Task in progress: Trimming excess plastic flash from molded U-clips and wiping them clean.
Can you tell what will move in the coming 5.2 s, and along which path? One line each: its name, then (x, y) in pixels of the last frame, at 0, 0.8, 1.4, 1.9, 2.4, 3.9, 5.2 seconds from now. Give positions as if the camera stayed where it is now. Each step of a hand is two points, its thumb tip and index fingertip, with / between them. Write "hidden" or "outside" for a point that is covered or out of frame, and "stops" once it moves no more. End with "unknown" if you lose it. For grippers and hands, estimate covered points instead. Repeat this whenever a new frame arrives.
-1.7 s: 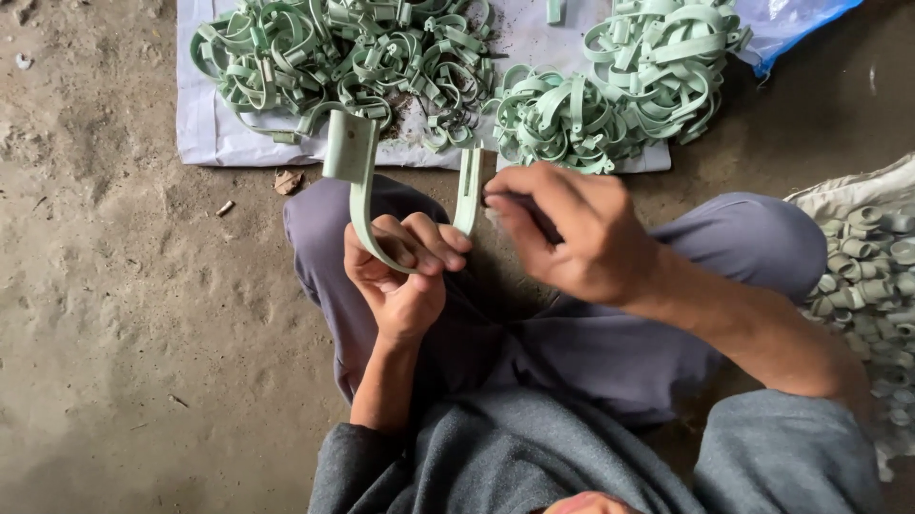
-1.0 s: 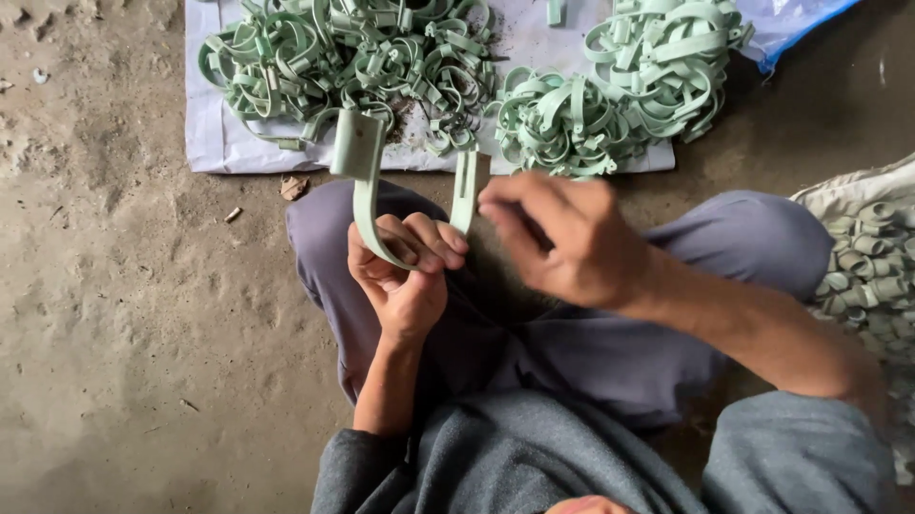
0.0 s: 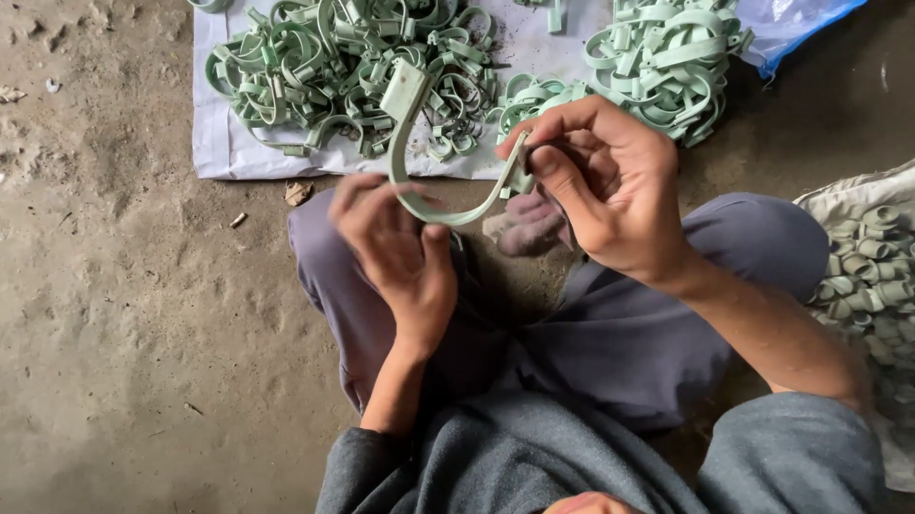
pale green plastic U-clip: (436, 211) (445, 214) (475, 206) (475, 208) (448, 214) (474, 212) (489, 222)
dirty pink rag: (536, 214) (533, 218) (527, 219) (514, 231) (512, 227) hidden (534, 229)
left hand: (437, 219)/(408, 190) (479, 237)/(477, 228) (467, 253)/(474, 249) (469, 237)/(484, 238) (440, 250)/(456, 255) (444, 230)/(459, 276) (480, 252)/(498, 269)
right hand: (534, 152)/(534, 146) (532, 180)/(513, 184) (526, 193)/(526, 172) (507, 204)/(502, 190) (519, 189)/(517, 183) (516, 190)/(510, 178) (561, 193)/(546, 188)

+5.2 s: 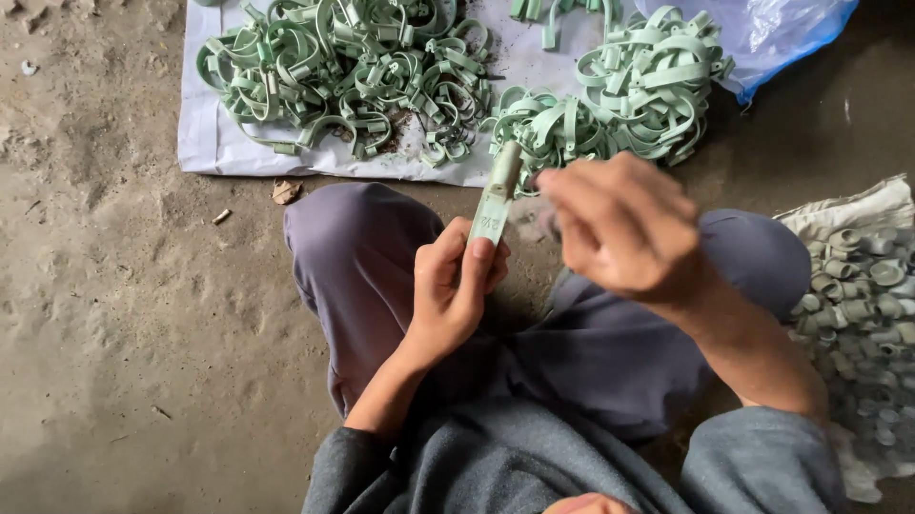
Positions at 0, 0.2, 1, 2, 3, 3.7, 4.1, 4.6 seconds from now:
pale green plastic U-clip: (492, 211) (500, 213) (496, 208) (491, 218) (513, 227) (467, 217) (471, 218) (511, 237)
dirty pink rag: (538, 217) (537, 244) hidden (542, 191) (589, 229) (552, 225) (557, 234) (557, 244)
left hand: (483, 240)/(497, 260) (497, 249)/(508, 252) (495, 237)/(507, 240) (489, 252)/(494, 255) (516, 258)/(532, 255) (507, 241)/(499, 237) (507, 243)/(499, 239) (487, 261)/(510, 274)
right hand: (566, 183)/(552, 176) (516, 210)/(508, 191) (524, 172)/(515, 163) (568, 96)/(553, 101) (567, 181)/(569, 183) (561, 197)/(539, 195) (581, 189)/(547, 188) (569, 225)/(560, 214)

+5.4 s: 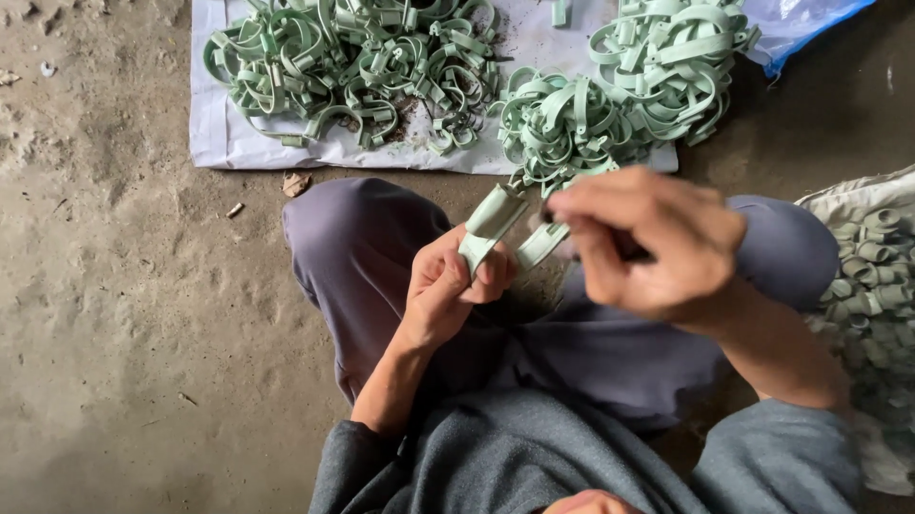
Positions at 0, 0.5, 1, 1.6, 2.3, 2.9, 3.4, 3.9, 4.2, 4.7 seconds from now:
pale green plastic U-clip: (493, 236) (497, 223) (514, 231) (522, 195) (537, 194) (522, 165) (519, 162) (521, 160) (518, 157) (520, 165)
dirty pink rag: (575, 240) (574, 209) (569, 248) (568, 203) (580, 198) (547, 246) (587, 221) (585, 238) (584, 248) (565, 243)
left hand: (457, 259)/(490, 277) (450, 273)/(472, 297) (459, 270)/(499, 286) (471, 243)/(503, 250) (504, 268)/(518, 264) (498, 287)/(517, 245) (500, 288)/(508, 254) (502, 288)/(505, 252) (500, 292)/(508, 247) (509, 287)/(509, 261)
right hand: (587, 203)/(560, 207) (576, 155)/(576, 152) (585, 182)/(599, 179) (573, 167)/(586, 191) (630, 161)/(613, 174) (517, 212)/(511, 200) (507, 216)/(505, 206) (510, 242)/(509, 233) (514, 229)/(510, 215) (528, 188)/(527, 166)

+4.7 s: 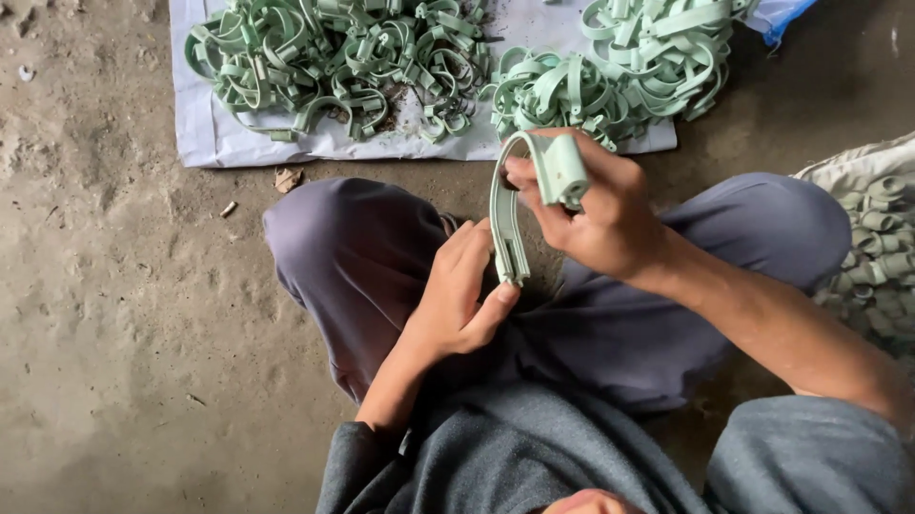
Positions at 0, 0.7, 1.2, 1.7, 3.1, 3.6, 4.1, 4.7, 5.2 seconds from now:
pale green plastic U-clip: (515, 160) (500, 234) (485, 211) (491, 224) (478, 217) (496, 233) (495, 257) (483, 279) (466, 267)
dirty pink rag: (564, 238) (539, 232) (546, 176) (546, 170) hidden (550, 190) (533, 223) (554, 238) (543, 244)
left hand: (508, 287)/(508, 257) (491, 256)/(517, 266) (470, 234)/(495, 253) (477, 241)/(501, 258) (469, 239)/(484, 255) (489, 252)/(485, 267) (469, 258)/(466, 269) (407, 254)/(410, 160) (500, 266)/(487, 233)
right hand: (524, 183)/(522, 160) (494, 212)/(479, 217) (508, 214)/(486, 215) (505, 186)/(500, 188) (523, 203)/(494, 209) (557, 126)/(529, 131) (523, 187)/(497, 188) (546, 162)/(548, 172) (534, 175)/(537, 171)

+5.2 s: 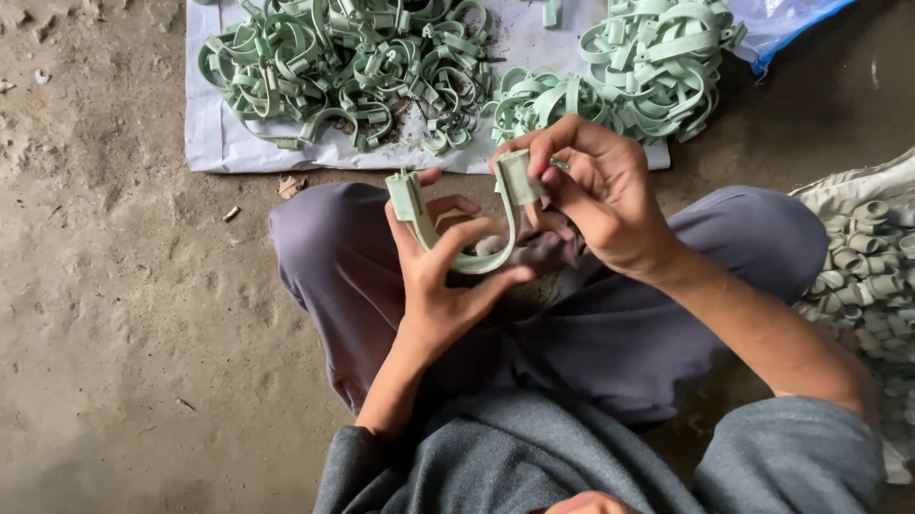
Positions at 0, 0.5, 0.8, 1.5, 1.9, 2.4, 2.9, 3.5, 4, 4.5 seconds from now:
pale green plastic U-clip: (472, 261) (453, 199) (473, 201) (498, 223) (457, 220) (461, 221) (479, 229) (468, 220) (502, 239) (498, 208)
dirty pink rag: (546, 240) (528, 217) (517, 230) (540, 198) (567, 221) (551, 219) (576, 207) (557, 214) (596, 184) (561, 217)
left hand: (505, 262)/(492, 230) (458, 240)/(461, 221) (474, 246)/(482, 214) (499, 255)/(505, 244) (500, 234)/(490, 230) (500, 248)/(492, 234) (506, 255)/(502, 245) (505, 250)/(498, 239) (503, 266)/(504, 263) (483, 243)/(497, 246)
right hand: (539, 175)/(543, 171) (529, 161)/(525, 172) (503, 196)/(511, 195) (537, 209)/(530, 191) (530, 168)/(538, 170) (523, 184)/(528, 190) (548, 143)/(555, 152) (528, 169)/(532, 172) (566, 122)/(568, 131) (535, 167)/(541, 166)

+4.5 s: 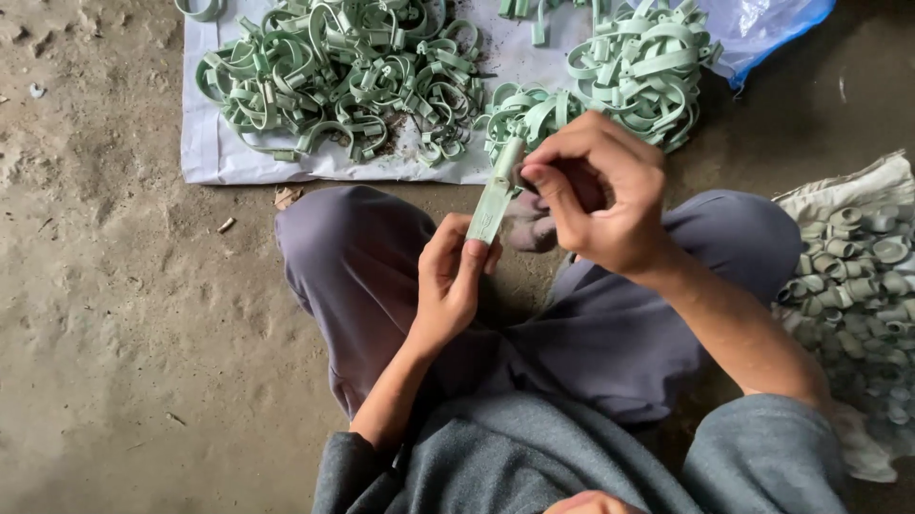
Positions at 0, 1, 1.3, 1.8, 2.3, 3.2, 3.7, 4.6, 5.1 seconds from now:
pale green plastic U-clip: (490, 207) (458, 196) (468, 197) (472, 188) (484, 190) (490, 196) (497, 197) (506, 209) (495, 196)
dirty pink rag: (550, 211) (559, 176) (544, 185) (574, 183) (550, 196) (551, 202) (552, 206) (571, 214) (562, 208)
left hand: (476, 240)/(489, 244) (426, 221)/(450, 235) (429, 220)/(457, 237) (448, 221)/(471, 231) (473, 228)/(490, 228) (478, 225)/(497, 218) (490, 228)/(501, 221) (510, 241)/(515, 236) (494, 231)/(504, 215)
right hand: (525, 164)/(530, 165) (550, 110)/(555, 119) (523, 147)/(525, 148) (550, 126)/(554, 126) (536, 132)/(537, 139) (508, 162)/(501, 163) (526, 135)/(525, 137) (553, 136)/(539, 138) (549, 137)/(541, 133)

